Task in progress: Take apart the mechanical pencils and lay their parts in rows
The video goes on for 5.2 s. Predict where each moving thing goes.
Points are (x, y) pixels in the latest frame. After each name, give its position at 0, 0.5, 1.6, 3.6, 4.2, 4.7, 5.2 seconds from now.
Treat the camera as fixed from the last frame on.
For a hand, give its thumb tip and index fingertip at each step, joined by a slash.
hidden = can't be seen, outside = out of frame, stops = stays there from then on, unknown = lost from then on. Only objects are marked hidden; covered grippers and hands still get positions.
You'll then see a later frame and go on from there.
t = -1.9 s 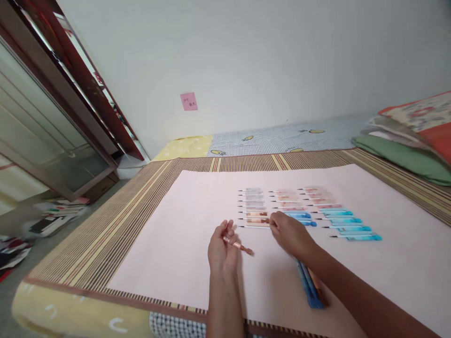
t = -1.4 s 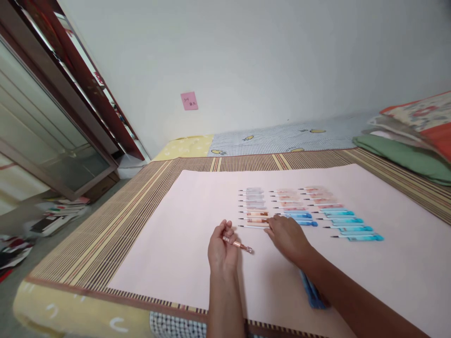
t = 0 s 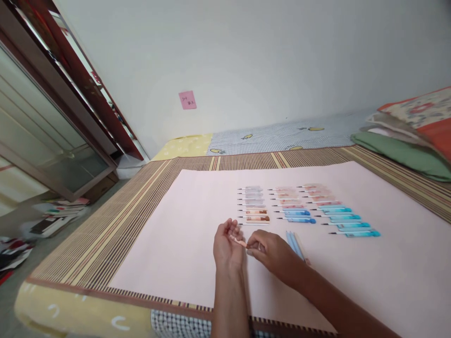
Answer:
peach and brown pencil barrel: (243, 244) (258, 228) stops
peach and brown pencil barrel: (307, 260) hidden hidden (385, 324) hidden hidden hidden
white pencil core: (299, 243) hidden hidden (317, 262) (390, 337) hidden hidden
right hand: (251, 248)/(251, 251) (269, 227)/(269, 234) (267, 223)/(265, 227) (324, 275)/(318, 272) outside unknown

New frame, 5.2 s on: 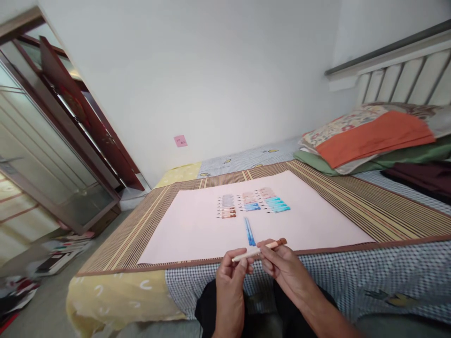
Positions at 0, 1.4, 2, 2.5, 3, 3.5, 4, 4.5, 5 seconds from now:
peach and brown pencil barrel: (272, 245) (255, 206) (241, 199) (243, 200) (224, 218) (222, 222) (223, 224) (224, 227) (219, 231)
white pencil core: (245, 255) (235, 212) (226, 203) (225, 206) (217, 204) (220, 204) (229, 206) (223, 210) (233, 209)
left hand: (246, 257)/(244, 252) (234, 208)/(235, 212) (220, 201)/(223, 209) (218, 208)/(220, 209) (210, 205)/(213, 210) (213, 205)/(214, 213) (216, 207)/(216, 211) (221, 208)/(221, 212) (215, 211)/(214, 212)
right hand: (260, 245)/(258, 250) (245, 204)/(245, 212) (232, 198)/(233, 202) (238, 197)/(237, 201) (218, 219)/(223, 221) (224, 201)/(223, 200) (241, 204)/(239, 207) (228, 210)/(225, 209) (233, 212)/(233, 215)

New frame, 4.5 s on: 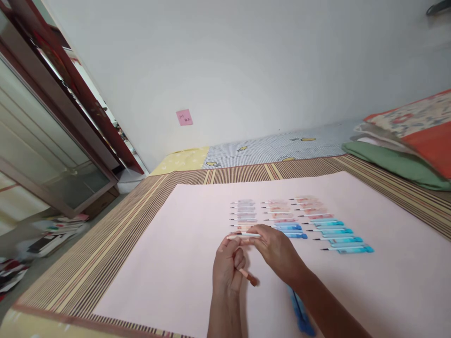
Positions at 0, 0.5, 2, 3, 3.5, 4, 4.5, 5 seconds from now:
peach and brown pencil barrel: (247, 275) (234, 279) (232, 276) stops
white pencil core: (244, 237) (259, 232) (248, 242) (250, 255) (249, 250) (247, 249) stops
left hand: (241, 236)/(238, 237) (229, 238)/(226, 233) (221, 237)/(221, 239) (219, 237)/(218, 241) stops
right hand: (254, 237)/(246, 235) (259, 238)/(258, 243) (261, 245)/(259, 245) (263, 255)/(262, 258) (263, 252)/(262, 255) (258, 246)/(256, 250) (272, 250)/(270, 254) (267, 252)/(266, 253)

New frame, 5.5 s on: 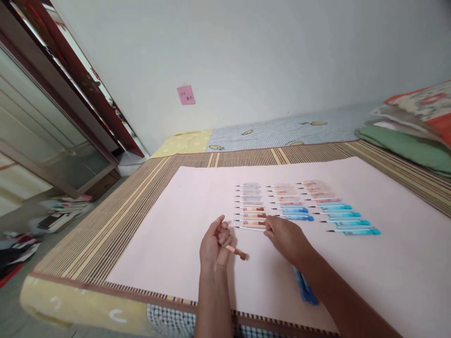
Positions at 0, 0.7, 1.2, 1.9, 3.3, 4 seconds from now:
peach and brown pencil barrel: (237, 252) (236, 251) (236, 251) (255, 235) (254, 232) (253, 230)
left hand: (223, 219)/(223, 218) (223, 218)/(223, 219) (223, 218)/(223, 220) (209, 217)/(217, 216) (218, 221)/(218, 219) (219, 221)/(219, 218)
right hand: (269, 230)/(270, 233) (265, 233)/(263, 238) (261, 234)/(259, 238) (259, 232)/(258, 239) (261, 231)/(262, 237) (258, 230)/(260, 235)

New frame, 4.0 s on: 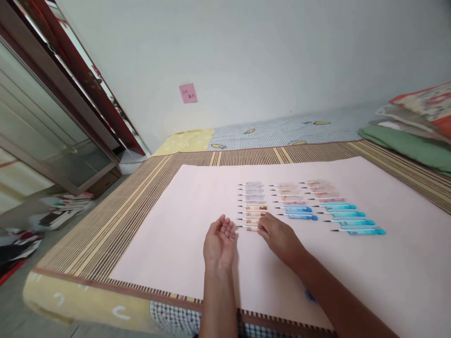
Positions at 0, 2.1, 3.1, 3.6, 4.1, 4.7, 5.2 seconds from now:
right hand: (262, 229)/(264, 234) outside outside outside outside outside outside

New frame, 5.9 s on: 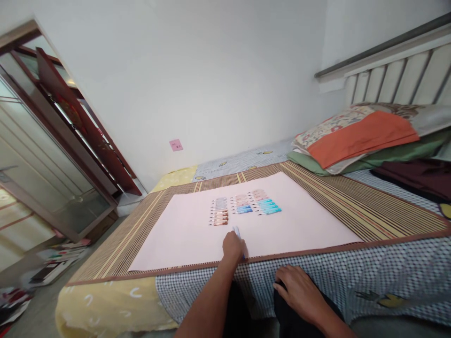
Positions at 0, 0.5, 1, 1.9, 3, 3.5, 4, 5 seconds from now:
blue mechanical pencil: (239, 239) (244, 233) (233, 237) (227, 201) (233, 205) (234, 205) (233, 204) (237, 205)
left hand: (241, 240)/(238, 239) (244, 229)/(240, 232) (232, 238)/(230, 240) (226, 207)/(227, 208) (230, 208)/(234, 219) (229, 208)/(232, 215) (232, 208)/(234, 210) (231, 210)/(232, 218)
right hand: (278, 282)/(279, 286) (279, 282)/(279, 285) (273, 284)/(273, 287) (236, 203)/(238, 211) (237, 209)/(241, 218) (238, 209)/(240, 213) (239, 209)/(242, 215) (242, 209)/(244, 212)

